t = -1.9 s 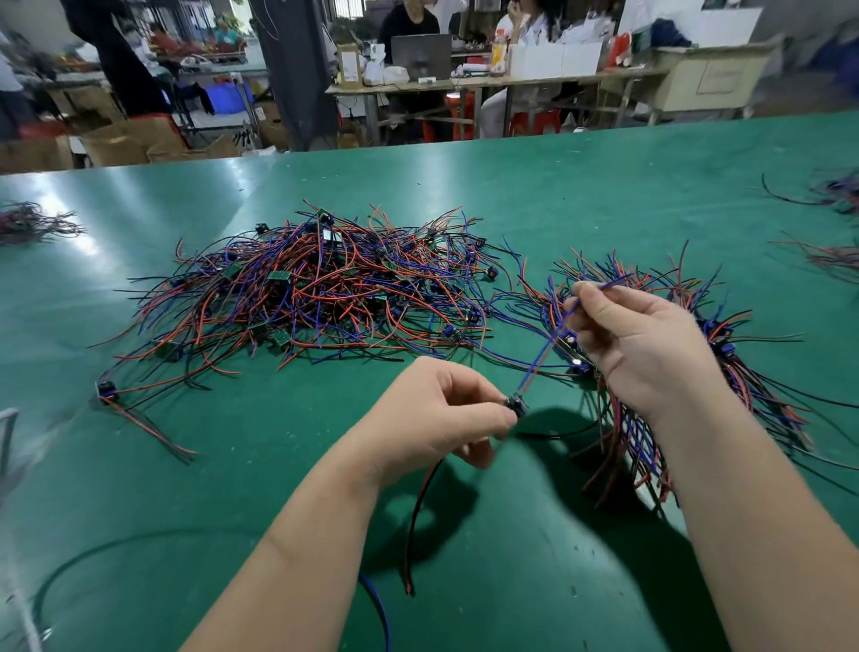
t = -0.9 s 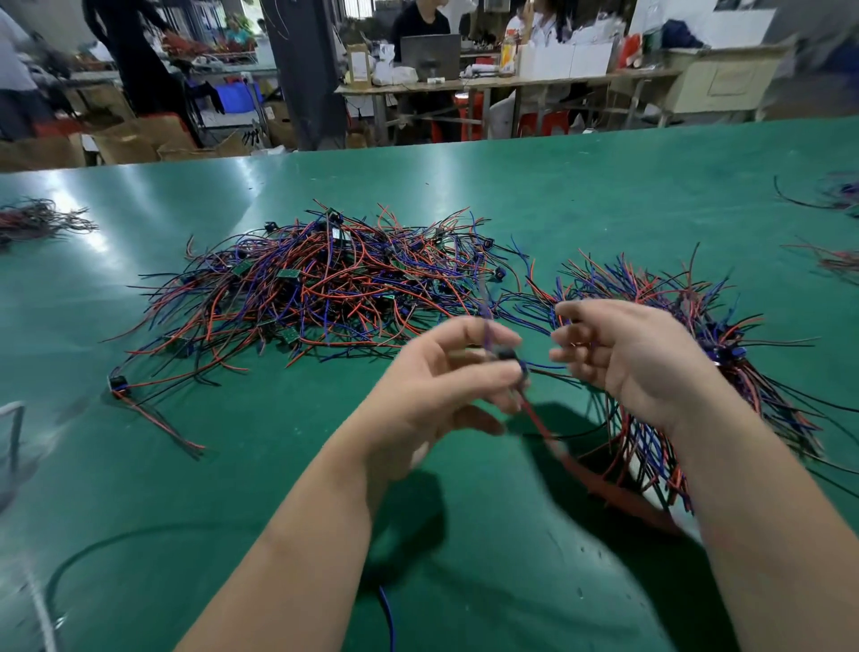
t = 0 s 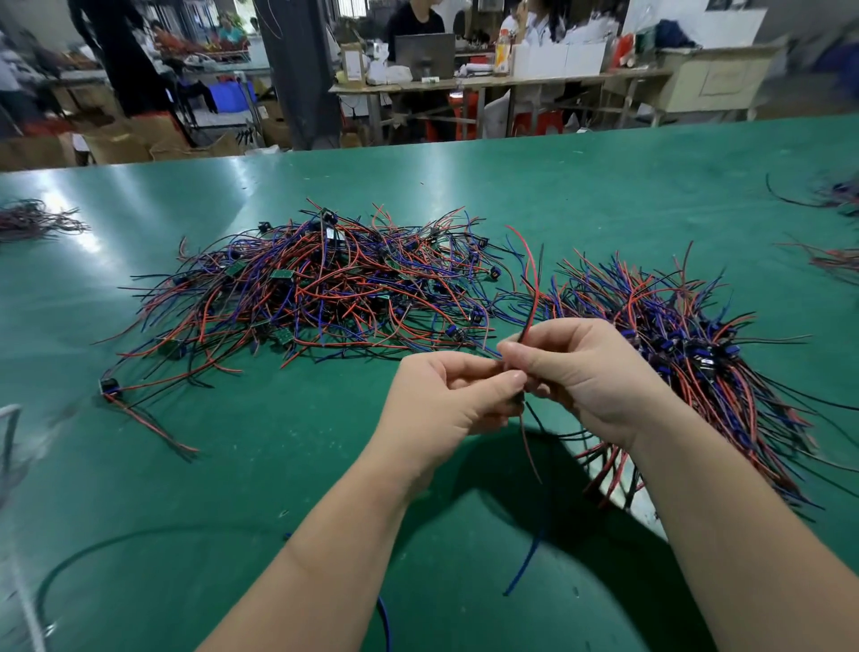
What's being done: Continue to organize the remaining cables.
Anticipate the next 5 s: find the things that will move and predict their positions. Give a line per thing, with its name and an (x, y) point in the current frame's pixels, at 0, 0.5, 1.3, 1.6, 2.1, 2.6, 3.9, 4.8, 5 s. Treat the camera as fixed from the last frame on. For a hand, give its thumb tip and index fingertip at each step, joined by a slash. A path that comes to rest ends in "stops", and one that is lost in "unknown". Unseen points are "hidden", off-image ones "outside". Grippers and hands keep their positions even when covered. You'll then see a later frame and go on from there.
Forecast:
small circuit module with colored wires: (511, 370) (519, 530) (483, 343) (617, 249) hidden hidden hidden hidden hidden
small circuit module with colored wires: hidden hidden hidden hidden hidden (514, 273) (501, 363) (513, 385) (511, 400)
left hand: (526, 381)/(521, 378) (542, 517)/(536, 507) (474, 328)/(489, 351) (421, 359)/(431, 349) (432, 370)/(434, 365) (531, 416)/(521, 414) (494, 377)/(510, 340) (508, 366)/(508, 379) (525, 391)/(521, 396)
right hand: (502, 352)/(502, 363) (618, 283)/(628, 292) (479, 360)/(481, 340) (610, 264)/(630, 254) (567, 321)/(556, 322) (512, 331)/(490, 325) (495, 353)/(482, 343) (509, 353)/(513, 365) (517, 341)/(522, 349)

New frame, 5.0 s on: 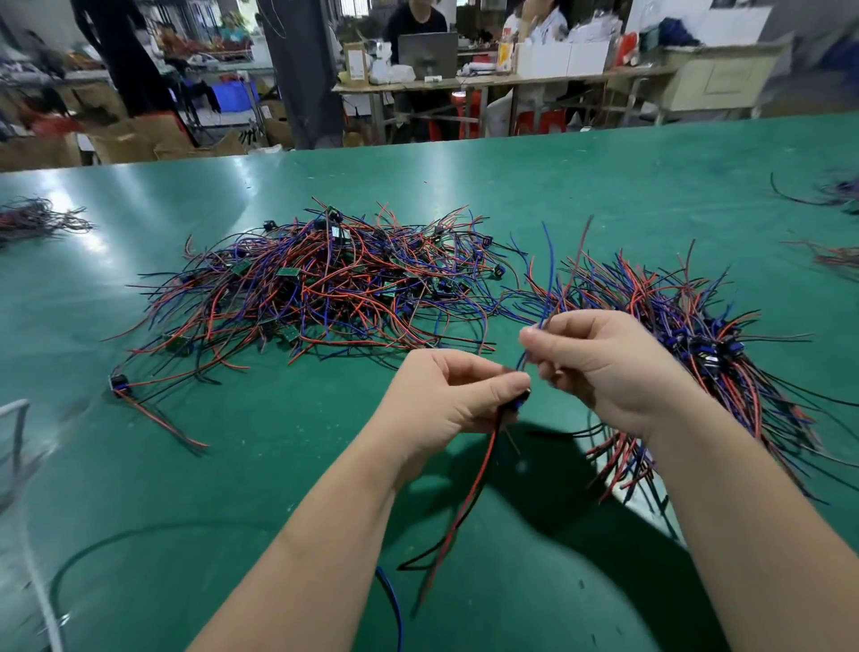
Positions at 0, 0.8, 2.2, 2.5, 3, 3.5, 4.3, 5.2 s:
small circuit module with colored wires: (517, 397) (501, 327) (519, 426) (515, 441) (486, 361) (541, 285) (604, 324) hidden
small circuit module with colored wires: hidden hidden (431, 356) (431, 356) hidden hidden (425, 376) (515, 375)
left hand: (531, 387)/(527, 393) (488, 330)/(484, 331) (522, 427)/(527, 421) (522, 449)/(520, 440) (493, 352)/(484, 350) (461, 329)/(474, 330) (454, 370)/(429, 374) (524, 383)/(519, 382)
right hand: (522, 338)/(527, 346) (525, 353)/(521, 346) (565, 301)/(566, 300) (590, 290)/(597, 296) (515, 318)/(529, 288) (533, 304)/(540, 262) (577, 315)/(564, 309) (511, 335)/(522, 337)

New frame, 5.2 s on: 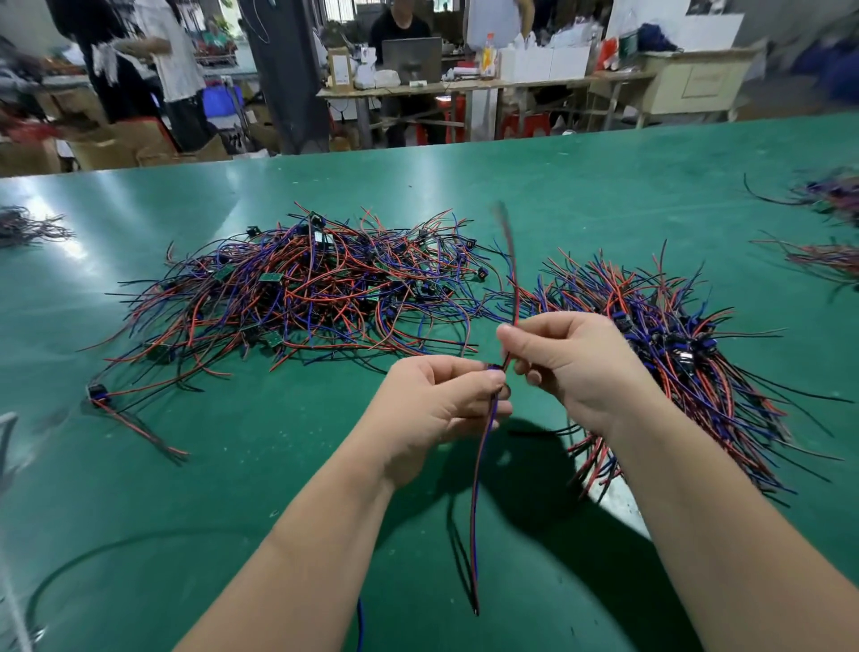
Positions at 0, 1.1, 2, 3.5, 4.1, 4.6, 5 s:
small circuit module with colored wires: (495, 375) (496, 330) (506, 452) (568, 316) hidden hidden hidden
small circuit module with colored wires: hidden hidden hidden hidden (481, 374) (467, 327) (419, 295)
left hand: (505, 383)/(500, 382) (525, 388)/(506, 354) (543, 463)/(515, 454) (412, 366)/(395, 360) (493, 382)/(489, 388) (426, 332)/(457, 340) (408, 303)/(419, 290)
right hand: (491, 336)/(502, 337) (513, 308)/(503, 308) (640, 265)/(630, 277) (552, 313)/(544, 298) (482, 329)/(471, 332) (492, 356)/(483, 330) (464, 398)/(440, 396)

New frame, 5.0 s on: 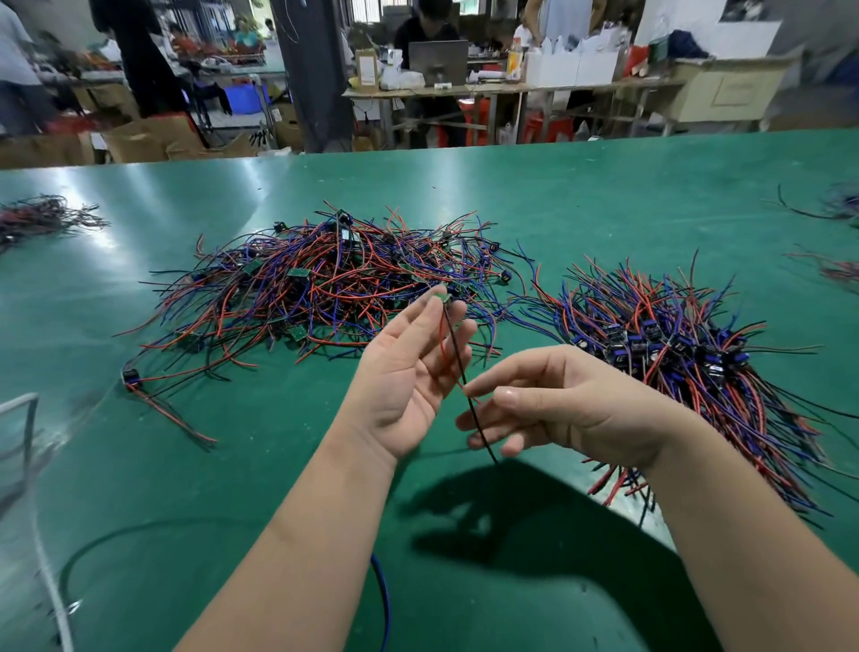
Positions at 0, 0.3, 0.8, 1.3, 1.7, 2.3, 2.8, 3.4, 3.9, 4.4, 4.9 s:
small circuit module with colored wires: (448, 296) (466, 305) (518, 339) (517, 383) (530, 446) (489, 326) (518, 341) (514, 374) (532, 460) (477, 386) (508, 359)
left hand: (438, 303)/(448, 291) (453, 306)/(490, 300) (504, 350)/(540, 335) (526, 373)/(528, 380) (550, 442)/(536, 446) (481, 324)/(485, 324) (537, 372)/(504, 360) (524, 387)/(512, 366) (542, 463)/(543, 455) (483, 369)/(482, 382) (489, 382)/(516, 366)
right hand: (492, 400)/(468, 397) (513, 344)/(486, 357) (551, 321)/(529, 290) (507, 340)/(511, 345) (600, 298)/(596, 302) (525, 367)/(522, 341) (536, 317)/(526, 312) (511, 346)/(511, 340) (595, 289)/(609, 315) (497, 353)/(501, 359) (498, 364)/(493, 351)

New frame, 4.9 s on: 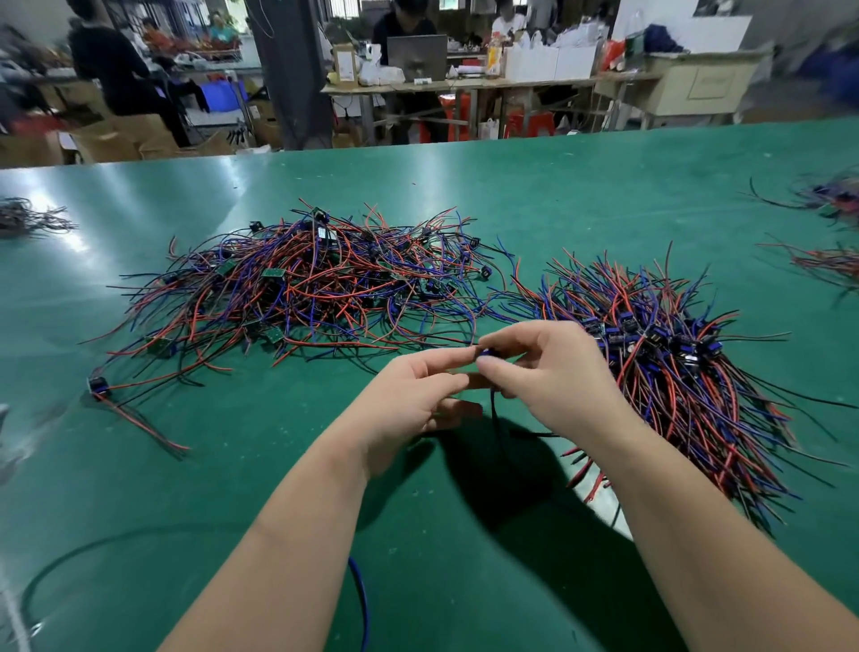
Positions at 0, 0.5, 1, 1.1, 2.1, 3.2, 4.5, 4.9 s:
small circuit module with colored wires: (486, 355) (764, 232) (667, 319) hidden hidden hidden hidden hidden
small circuit module with colored wires: hidden hidden hidden (379, 366) (521, 338) (505, 462) (489, 368) (529, 465)
left hand: (468, 378)/(494, 362) (395, 377)/(395, 342) (389, 370)/(392, 354) (372, 371)/(396, 359) (498, 334)/(524, 347) (523, 441)/(539, 438) (500, 370)/(499, 369) (532, 488)/(522, 476)
right hand: (476, 359)/(470, 347) (762, 217)/(772, 189) (645, 314)/(658, 291) (638, 308)/(652, 282) (542, 293)/(526, 264) (562, 284)/(546, 295) (489, 341)/(486, 330) (598, 280)/(594, 289)

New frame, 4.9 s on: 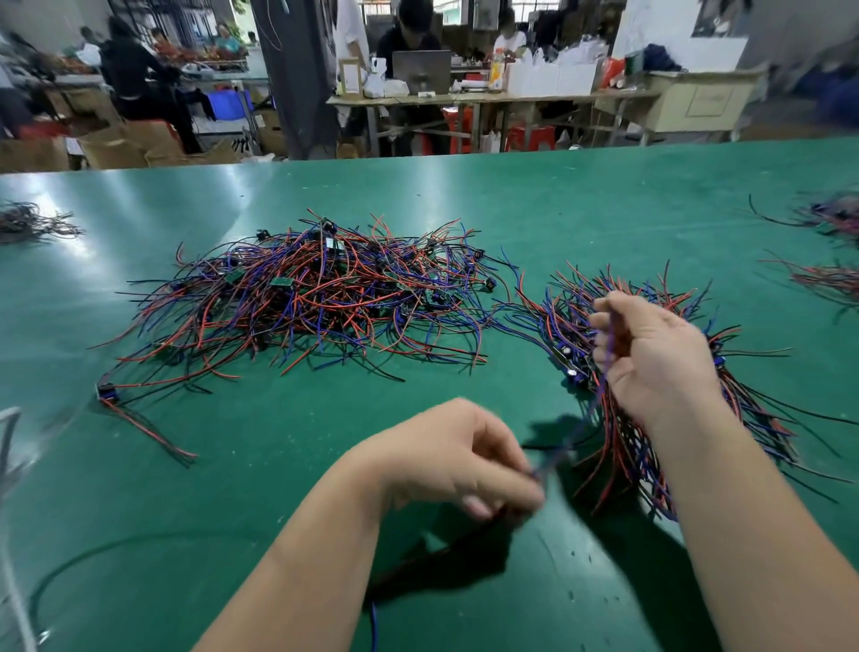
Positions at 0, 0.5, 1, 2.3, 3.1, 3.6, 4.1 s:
small circuit module with colored wires: (537, 477) (474, 379) (641, 287) hidden hidden hidden hidden
small circuit module with colored wires: hidden hidden hidden hidden (418, 332) (400, 323) (490, 371)
small circuit module with colored wires: hidden hidden hidden (565, 454) (576, 448) (449, 453) hidden
left hand: (541, 500)/(531, 489) (474, 366)/(472, 370) (423, 368)/(444, 359) (536, 381)/(532, 395) (408, 303)/(442, 308) (386, 296)/(428, 328) (482, 341)/(485, 386)
right hand: (604, 296)/(600, 304) (479, 364)/(480, 351) (630, 290)/(635, 265) (486, 370)/(473, 364) (530, 369)/(523, 362) (538, 344)/(518, 333) (497, 347)/(473, 338)

